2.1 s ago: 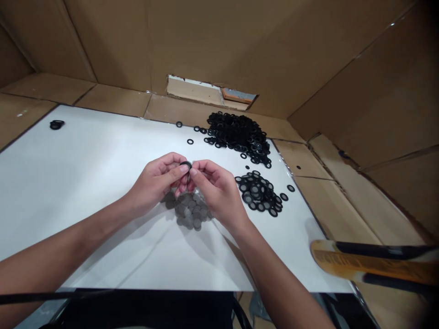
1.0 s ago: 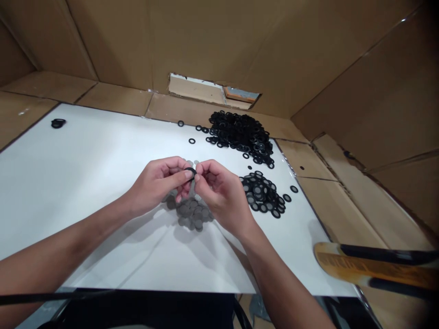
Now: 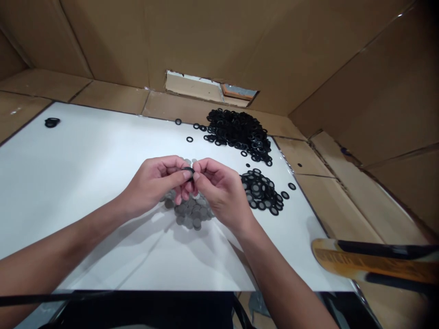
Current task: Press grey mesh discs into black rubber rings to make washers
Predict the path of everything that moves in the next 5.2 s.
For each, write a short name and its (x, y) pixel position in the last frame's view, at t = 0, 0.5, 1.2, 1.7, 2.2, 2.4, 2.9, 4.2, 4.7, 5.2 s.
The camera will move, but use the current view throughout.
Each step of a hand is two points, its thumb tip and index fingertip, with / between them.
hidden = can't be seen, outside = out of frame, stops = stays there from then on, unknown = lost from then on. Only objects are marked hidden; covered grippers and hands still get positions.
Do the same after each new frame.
left hand: (194, 173)/(192, 181) (193, 172)/(190, 181) (194, 170)/(188, 179) (192, 171)/(190, 179) (191, 168)/(190, 174) (190, 165)/(189, 172) (192, 170)/(188, 176) (193, 169)/(192, 176) (193, 167)/(190, 173) (194, 171)/(189, 178)

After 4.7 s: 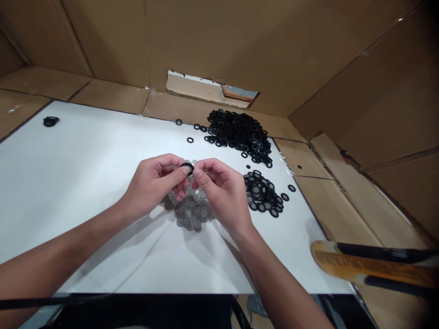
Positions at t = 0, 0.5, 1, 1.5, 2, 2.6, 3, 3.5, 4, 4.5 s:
black rubber ring with mesh disc: (187, 168) (189, 171) (189, 172) (193, 170) (191, 172) (194, 187) (195, 189) (186, 181) stops
left hand: (194, 168)/(191, 174) (195, 173)/(189, 180) (195, 173)/(189, 178) (192, 171)/(187, 173) (180, 169)/(187, 166) (177, 179)/(188, 185) (175, 178)/(183, 190) (180, 180)/(183, 184) (184, 182)/(182, 182) (185, 182)/(184, 182)
right hand: (190, 167)/(193, 175) (192, 168)/(193, 177) (193, 169)/(194, 178) (197, 166)/(198, 174) (201, 180)/(197, 180) (207, 184)/(204, 190) (209, 186)/(204, 195) (194, 184)/(191, 184) (197, 184)/(195, 186) (199, 184)/(197, 187)

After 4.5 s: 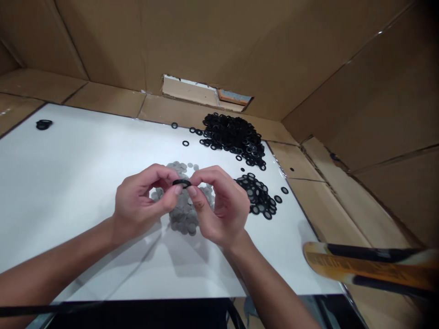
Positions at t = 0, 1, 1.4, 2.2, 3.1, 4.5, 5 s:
black rubber ring with mesh disc: (182, 184) (264, 194) hidden hidden hidden hidden hidden
black rubber ring: hidden hidden hidden (233, 133) (167, 160) (182, 175) (179, 167)
left hand: (179, 186)/(177, 187) (186, 205)/(185, 196) (185, 193)/(184, 190) (181, 185)/(184, 188) (168, 158)/(164, 166) (185, 179)/(181, 188) (182, 168)/(179, 169)
right hand: (191, 189)/(189, 192) (270, 191)/(266, 198) (219, 149)/(222, 142) (220, 140)/(223, 137) (184, 189)/(179, 192) (184, 171)/(186, 182) (181, 171)/(183, 172)

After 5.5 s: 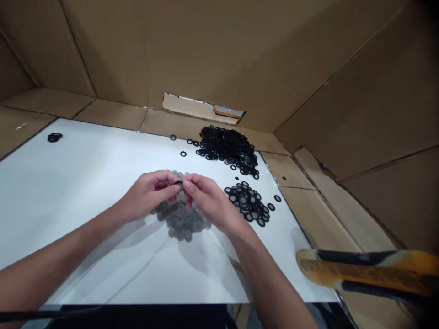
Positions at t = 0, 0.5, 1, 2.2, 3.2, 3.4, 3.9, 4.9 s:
left hand: (182, 186)/(178, 193) (181, 185)/(178, 191) (180, 181)/(178, 180) (180, 184)/(179, 194) (179, 178)/(177, 182) (180, 183)/(180, 190) (180, 189)/(181, 197) (182, 186)/(182, 192)
right hand: (181, 180)/(182, 192) (183, 179)/(182, 191) (178, 179)/(180, 187) (178, 185)/(179, 197) (177, 179)/(183, 190) (178, 182)/(183, 189) (178, 190)/(183, 194) (177, 187)/(184, 192)

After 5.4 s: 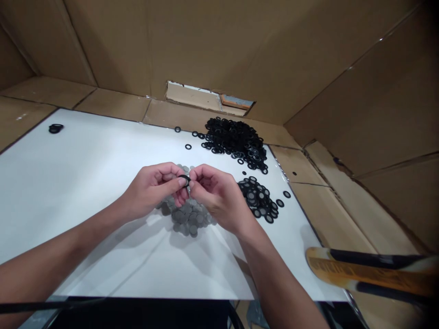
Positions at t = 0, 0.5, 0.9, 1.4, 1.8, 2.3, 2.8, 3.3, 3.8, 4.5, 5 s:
black rubber ring: (185, 180) (181, 171) (184, 179) (183, 177) (182, 173) (182, 175) (182, 174) (183, 172) (183, 178) (181, 173) (182, 172)
left hand: (189, 179)/(187, 186) (186, 172)/(185, 175) (189, 179)/(189, 187) (188, 176)/(186, 182) (188, 174)/(186, 177) (188, 176)/(189, 181) (190, 174)/(189, 177) (189, 173)/(188, 179) (190, 179)/(188, 185) (189, 174)/(185, 175) (188, 173)/(184, 177)
right hand: (186, 184)/(190, 188) (184, 174)/(190, 181) (184, 179)/(192, 185) (187, 180)/(188, 184) (186, 175)/(190, 180) (185, 176)/(191, 183) (186, 175)/(188, 179) (187, 173)/(189, 179) (185, 178)/(190, 187) (185, 175)/(187, 180) (183, 175)/(187, 178)

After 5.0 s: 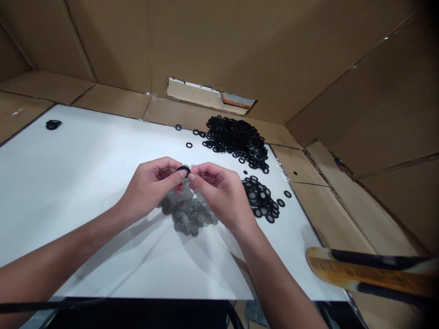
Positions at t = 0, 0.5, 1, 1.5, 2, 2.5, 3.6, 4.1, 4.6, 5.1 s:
left hand: (191, 172)/(186, 176) (191, 174)/(188, 180) (191, 176)/(189, 187) (189, 172)/(186, 176) (190, 173)/(188, 172) (180, 169)/(183, 168) (187, 170)/(184, 174) (192, 171)/(190, 174) (189, 174)/(188, 179) (189, 171)/(186, 174)
right hand: (186, 174)/(189, 177) (188, 174)/(189, 181) (187, 174)/(192, 185) (190, 172)/(191, 179) (190, 168)/(192, 173) (197, 176)/(189, 177) (189, 174)/(189, 175) (190, 170)/(190, 174) (188, 173)/(187, 180) (186, 174)/(188, 179)

